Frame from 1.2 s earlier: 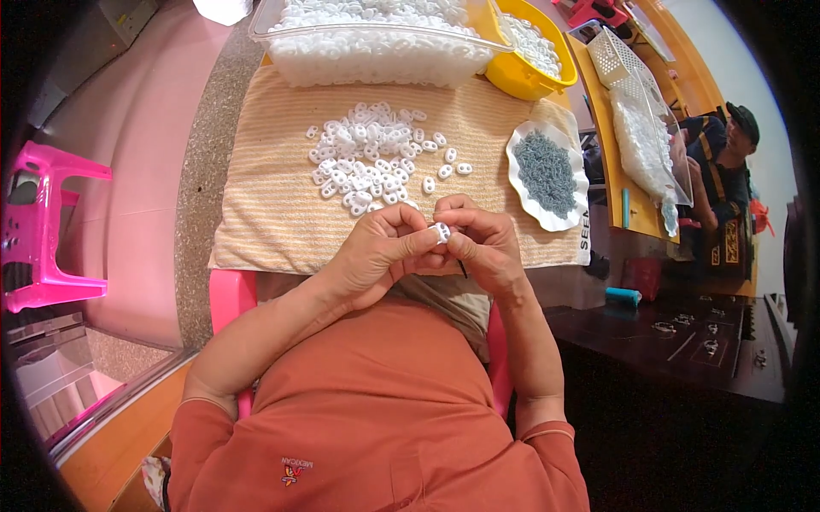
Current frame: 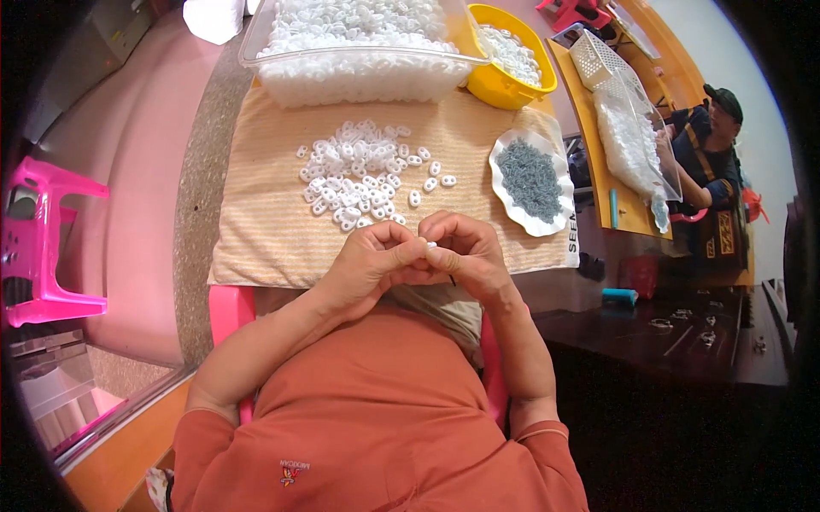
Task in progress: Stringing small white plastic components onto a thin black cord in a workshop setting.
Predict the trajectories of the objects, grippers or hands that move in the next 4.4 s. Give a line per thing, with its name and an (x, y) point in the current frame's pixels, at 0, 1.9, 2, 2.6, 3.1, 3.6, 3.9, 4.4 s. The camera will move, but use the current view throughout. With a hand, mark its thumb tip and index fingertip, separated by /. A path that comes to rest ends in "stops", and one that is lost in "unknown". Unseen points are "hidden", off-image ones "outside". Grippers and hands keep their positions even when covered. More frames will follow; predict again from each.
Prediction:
left hand: (417, 244)/(420, 249) (409, 235)/(413, 240) (410, 235)/(414, 240) (421, 242)/(424, 245) (423, 244)/(426, 247) (424, 246)/(426, 248) (424, 243)/(427, 248) (402, 218)/(410, 212)
right hand: (431, 254)/(429, 242) (533, 71)/(539, 62) (537, 62)/(547, 50) (417, 166)/(415, 147) (394, 172)/(386, 155) (410, 175)/(403, 166) (414, 175)/(405, 164) (412, 209)/(412, 198)

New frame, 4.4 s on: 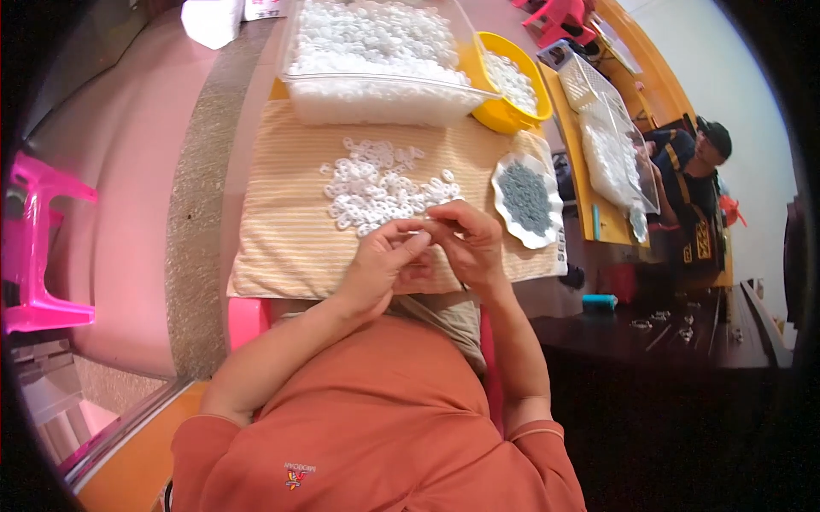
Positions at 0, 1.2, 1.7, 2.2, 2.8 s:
left hand: (423, 234)/(427, 229) (422, 243)/(424, 248) (425, 251)/(426, 251) unknown
right hand: (429, 227)/(430, 217) (504, 239)/(511, 228) (508, 234)/(517, 222) (505, 231)/(513, 226) (501, 235)/(505, 233)

